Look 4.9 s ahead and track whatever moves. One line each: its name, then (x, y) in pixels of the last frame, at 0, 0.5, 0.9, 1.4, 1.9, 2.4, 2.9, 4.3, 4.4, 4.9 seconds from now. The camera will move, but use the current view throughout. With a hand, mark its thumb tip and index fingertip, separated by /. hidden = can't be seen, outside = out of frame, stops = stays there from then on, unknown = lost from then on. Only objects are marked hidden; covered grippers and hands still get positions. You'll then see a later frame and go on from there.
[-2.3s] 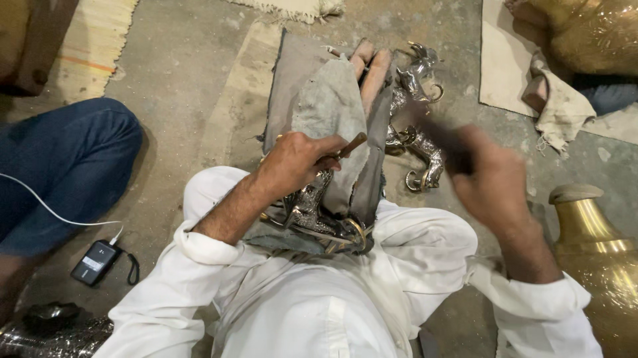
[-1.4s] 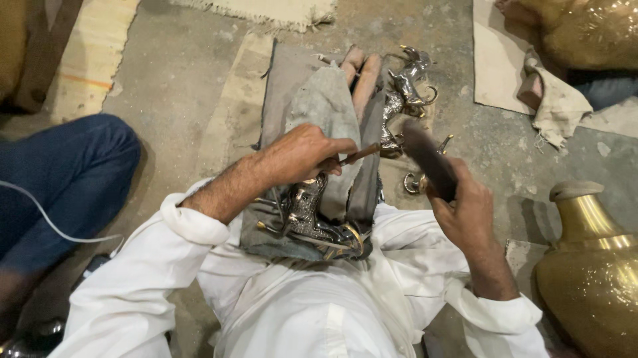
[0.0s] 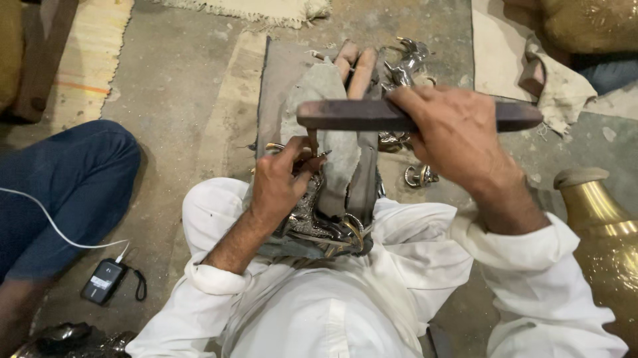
dark wooden mallet stick: (419, 115) (437, 116) (437, 158) (406, 208) (413, 187) (421, 192) (420, 141) (409, 201) (398, 200) (417, 184)
small metal chisel: (314, 144) (345, 139) (352, 150) (342, 131) (365, 156) (346, 132) (329, 146) (364, 151) stops
left hand: (318, 159)/(310, 143) (337, 163)/(335, 145) (336, 169)/(345, 151) (335, 161)/(335, 138) (340, 174)/(359, 153) (339, 157)/(340, 136) (331, 161)/(322, 145) (343, 173)/(358, 148) (343, 173)/(359, 149) (341, 175)/(355, 156)
right hand: (413, 124)/(399, 101) (434, 143)/(445, 117) (432, 177)/(441, 157) (386, 215)/(391, 201) (403, 203)/(420, 183) (415, 202)/(420, 170) (418, 148)/(413, 121) (389, 212)/(396, 194) (383, 217)/(391, 199) (411, 200)/(423, 183)

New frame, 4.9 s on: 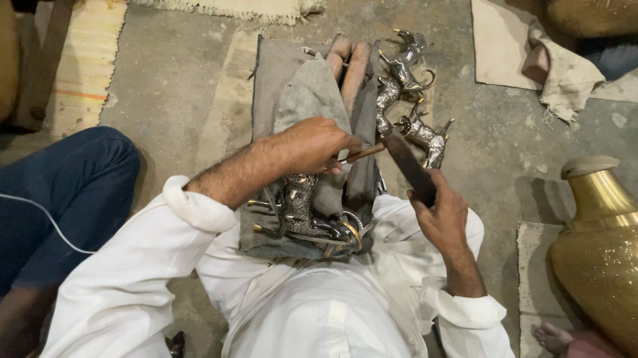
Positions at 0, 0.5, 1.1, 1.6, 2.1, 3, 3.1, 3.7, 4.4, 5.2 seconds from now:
dark wooden mallet stick: (417, 179) (405, 174) (441, 136) (436, 152) (419, 175) (418, 190) (409, 194) (404, 197) (418, 122) (432, 129)
small metal chisel: (363, 153) (324, 133) (338, 136) (355, 139) (362, 153) (366, 162) (366, 161) (304, 127) (319, 138) (326, 148)
left hand: (338, 173)/(352, 154) (327, 157)/(315, 138) (334, 157)/(329, 136) (339, 164)/(341, 141) (336, 174)/(351, 155) (338, 180)/(352, 162) (338, 178)/(349, 160) (308, 159)/(303, 134) (315, 161)/(312, 141) (315, 167)/(320, 151)
right hand: (411, 195)/(423, 178) (398, 193)/(410, 170) (444, 150)/(436, 117) (438, 171)/(437, 132) (417, 194)/(426, 176) (400, 204)/(416, 188) (398, 212)/(412, 187) (389, 216)/(396, 189) (427, 140)/(417, 106) (430, 146)/(439, 121)

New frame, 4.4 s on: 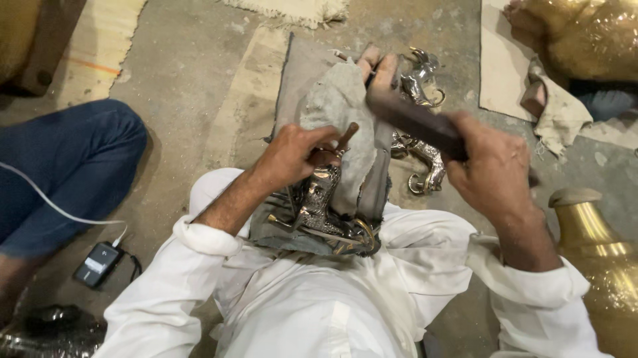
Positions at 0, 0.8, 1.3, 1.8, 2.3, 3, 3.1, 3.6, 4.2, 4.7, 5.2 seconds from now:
dark wooden mallet stick: (444, 135) (456, 143) (449, 138) (407, 78) (400, 77) (411, 71) (433, 73) (434, 70) (427, 68) (449, 87) (472, 109)
small metal chisel: (345, 139) (350, 150) (339, 139) (306, 127) (292, 135) (315, 128) (312, 126) (316, 127) (320, 131) (344, 124) (357, 142)
left hand: (338, 161)/(338, 141) (336, 167)/(344, 152) (331, 160)/(331, 140) (322, 149)/(312, 137) (316, 150)/(304, 141) (326, 149)/(318, 139) (326, 148)/(316, 141) (330, 151)/(320, 139) (334, 151)/(323, 141) (342, 153)/(335, 132) (342, 163)/(346, 145)
right hand: (449, 153)/(445, 120) (451, 159)/(463, 137) (447, 146)/(437, 119) (389, 79)/(371, 68) (385, 83)/(356, 73) (406, 88)/(387, 56) (420, 78)/(395, 66) (417, 80)/(393, 62) (412, 73)/(393, 57) (450, 101)/(441, 69) (458, 138)/(476, 117)

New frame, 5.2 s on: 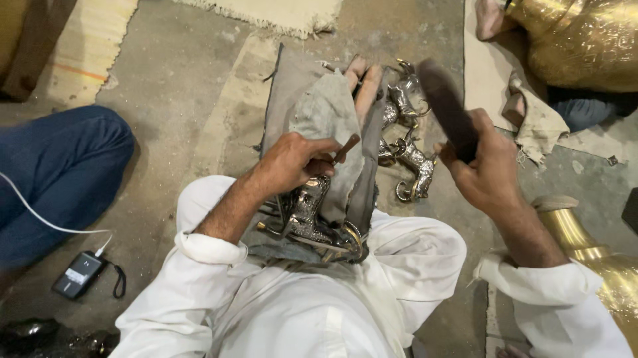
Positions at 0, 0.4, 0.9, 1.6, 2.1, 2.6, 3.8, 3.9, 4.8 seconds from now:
dark wooden mallet stick: (454, 119) (430, 153) (411, 95) (434, 125) (425, 114) (418, 105) (366, 93) (381, 87) (403, 266)
small metal chisel: (345, 150) (302, 137) (298, 140) (304, 140) (313, 143) (327, 142) (286, 151) (284, 152) (252, 155)
left hand: (331, 171)/(335, 153) (318, 159)/(310, 146) (316, 157)/(305, 147) (316, 161)/(309, 147) (319, 165)/(312, 145) (322, 164)/(322, 144) (309, 165)/(297, 158) (310, 165)/(296, 157) (251, 157)/(256, 139)
right hand: (441, 146)/(458, 127) (433, 169)/(423, 138) (400, 99)/(384, 84) (429, 136)/(413, 108) (425, 123)/(413, 102) (432, 119)/(427, 93) (359, 98)/(336, 86) (363, 97)/(352, 84) (398, 265)/(401, 251)

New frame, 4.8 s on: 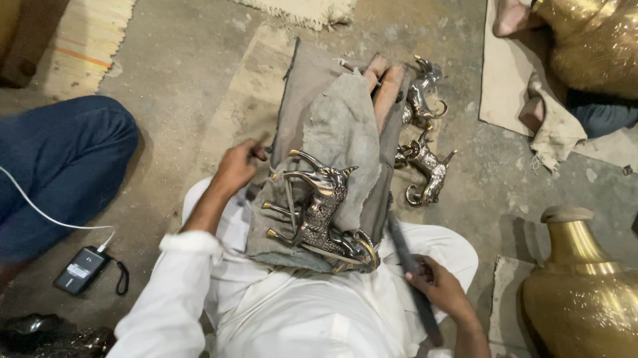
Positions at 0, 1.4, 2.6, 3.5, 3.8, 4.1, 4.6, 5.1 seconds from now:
dark wooden mallet stick: (413, 273) (380, 311) stops
small metal chisel: (261, 151) (223, 161) (265, 223) (299, 318) (288, 272) (287, 245) (273, 258) (234, 174)
engraved metal goat figurine: (320, 213) (320, 213) (318, 208) (322, 197) (318, 200) (320, 200) (319, 206) (319, 206)
grey fabric strap: (321, 251) (284, 189) (304, 240) (303, 301) (322, 258) (321, 239) (326, 264) (289, 259)
left hand: (261, 154)/(267, 135) (246, 159)/(248, 132) (276, 239)/(270, 222) (300, 319)/(316, 306) (317, 271)/(316, 264) (298, 243)/(288, 244) (278, 269)/(285, 263) (251, 183)/(242, 164)
right hand: (407, 270)/(410, 256) (370, 256)/(368, 247) (352, 235)/(360, 233) (363, 218)/(356, 223) (374, 241)/(368, 242) (365, 221)/(367, 212) (386, 263)/(387, 253) (373, 257)/(376, 241)

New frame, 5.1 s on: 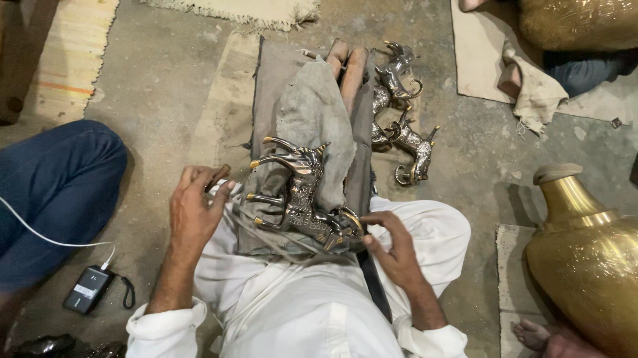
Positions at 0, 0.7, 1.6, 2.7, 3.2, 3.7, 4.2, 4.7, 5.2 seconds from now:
small metal chisel: (217, 176) (250, 112) (251, 184) (285, 259) (291, 231) (288, 238) stops
engraved metal goat figurine: (303, 197) (337, 186) (327, 164) stops
grey fabric strap: (279, 249) (208, 210) stops
left hand: (234, 182)/(224, 166) (277, 110)/(290, 95) (267, 176)/(272, 171) (284, 256)/(287, 246) (295, 224)/(289, 218) (289, 229)/(279, 228) (288, 235)/(278, 235) (290, 230)/(278, 233) (290, 229)/(280, 229)
right hand: (363, 237)/(364, 222) (363, 209)/(355, 209) (355, 222)/(322, 218) (317, 274)/(312, 252) (348, 179)/(342, 165) (345, 163)/(341, 154) (349, 172)/(345, 165) (347, 164)/(343, 161) (349, 162)/(344, 162)

